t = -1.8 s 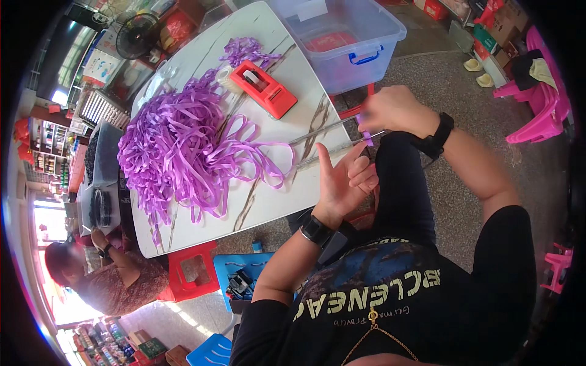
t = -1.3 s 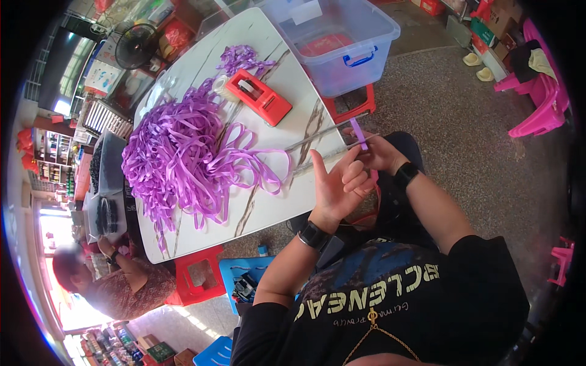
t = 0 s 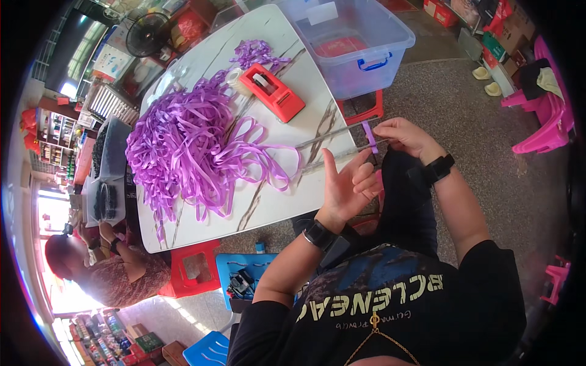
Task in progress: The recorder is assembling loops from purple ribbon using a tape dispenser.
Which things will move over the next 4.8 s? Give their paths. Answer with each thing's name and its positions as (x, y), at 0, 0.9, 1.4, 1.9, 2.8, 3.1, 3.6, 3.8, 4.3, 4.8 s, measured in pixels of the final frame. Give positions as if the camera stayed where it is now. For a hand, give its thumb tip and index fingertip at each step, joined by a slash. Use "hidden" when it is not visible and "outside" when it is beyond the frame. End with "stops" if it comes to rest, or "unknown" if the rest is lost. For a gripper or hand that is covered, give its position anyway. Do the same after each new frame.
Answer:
small wound purple ribbon bundle: (370, 137) (370, 137) (369, 137) (369, 137) (387, 136) (413, 105) hidden hidden hidden hidden
knotted purple ribbon loop: hidden hidden hidden hidden hidden hidden hidden hidden (266, 167) (309, 154)
left hand: (323, 148)/(377, 148) (322, 149)/(378, 149) (321, 148)/(376, 148) (321, 149)/(376, 148) (341, 151)/(381, 154) (265, 171)/(295, 159) (258, 176)/(278, 176) (257, 177)/(276, 184) (256, 175)/(275, 178) (247, 157)/(256, 153)
right hand: (377, 125)/(373, 135) (358, 135)/(353, 144) (375, 120)/(380, 135) (370, 135)/(367, 137) (384, 117)/(382, 127) (407, 100)/(401, 107) (244, 68)/(244, 67) (273, 146)/(272, 138) (271, 136)/(274, 134) (339, 146)/(337, 141)

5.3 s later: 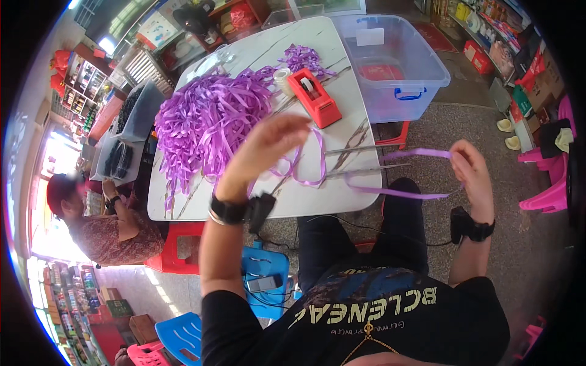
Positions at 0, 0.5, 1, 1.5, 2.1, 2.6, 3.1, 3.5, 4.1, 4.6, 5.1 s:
knotted purple ribbon loop: (417, 174) (492, 207) (472, 208) (485, 209) (467, 201) (480, 209) (468, 206) (477, 211) (471, 211) (466, 186) (481, 180)
left hand: (305, 134)/(311, 124) (289, 59)/(294, 53) (289, 68)/(292, 61) (289, 68)/(292, 63) (298, 53)/(296, 56) (304, 64)/(299, 63) (307, 71)/(295, 70) (301, 76)/(295, 71) (300, 58)/(300, 55) (326, 28)/(322, 24) (419, 204)/(423, 202)
right hand: (454, 155)/(451, 155) (512, 194)/(510, 194) (503, 193)/(500, 195) (505, 195)/(502, 197) (501, 193)/(497, 195) (500, 194)/(497, 196) (498, 196)/(495, 198) (496, 198)/(493, 199) (496, 197)/(493, 198) (479, 172)/(475, 175) (538, 146)/(528, 132)

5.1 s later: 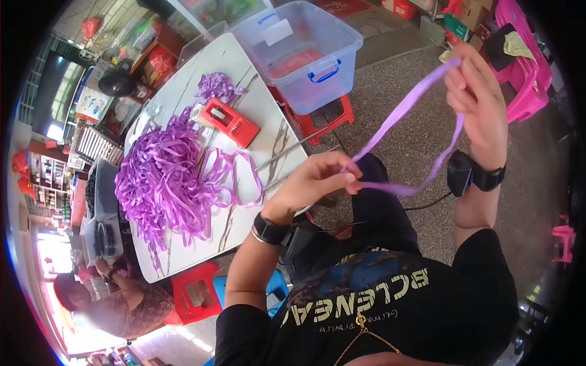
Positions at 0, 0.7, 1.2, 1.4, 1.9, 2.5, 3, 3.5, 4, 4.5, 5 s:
knotted purple ribbon loop: (410, 133) (350, 177) (344, 190) (344, 183) (346, 183) (351, 180) (352, 184) (351, 185) (347, 158) (329, 158) (356, 160)
left hand: (355, 184)/(361, 179) (344, 186)/(358, 189) (323, 195)/(336, 190) (315, 195)/(331, 195) (329, 194)/(337, 193) (336, 191)/(340, 174) (328, 186)/(335, 188) (339, 179)/(349, 182) (343, 156)/(348, 156) (260, 145)/(282, 159) (298, 188)/(299, 199)
right hand: (467, 63)/(447, 53) (355, 181)/(346, 166) (351, 170)/(348, 167) (358, 166)/(354, 163) (359, 171)/(353, 162) (358, 172)/(358, 164) (363, 169)/(365, 168) (355, 176)/(349, 166) (351, 175)/(345, 169) (384, 184)/(381, 181) (400, 149)/(407, 105)

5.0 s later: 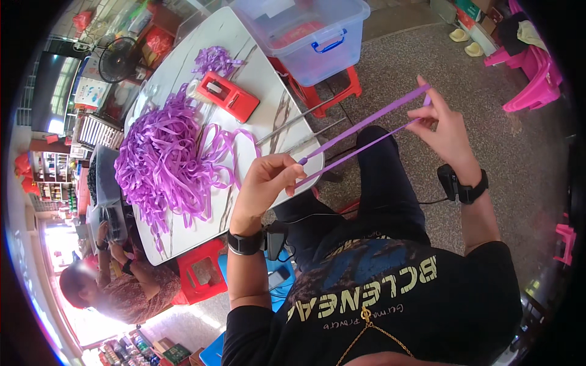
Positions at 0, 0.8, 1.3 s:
knotted purple ribbon loop: (363, 135) (338, 183) (372, 143)
left hand: (299, 165)/(301, 177) (338, 182)/(329, 181) (317, 112)/(318, 105)
right hand: (411, 125)/(419, 78) (350, 173)/(352, 180) (366, 107)/(366, 114)

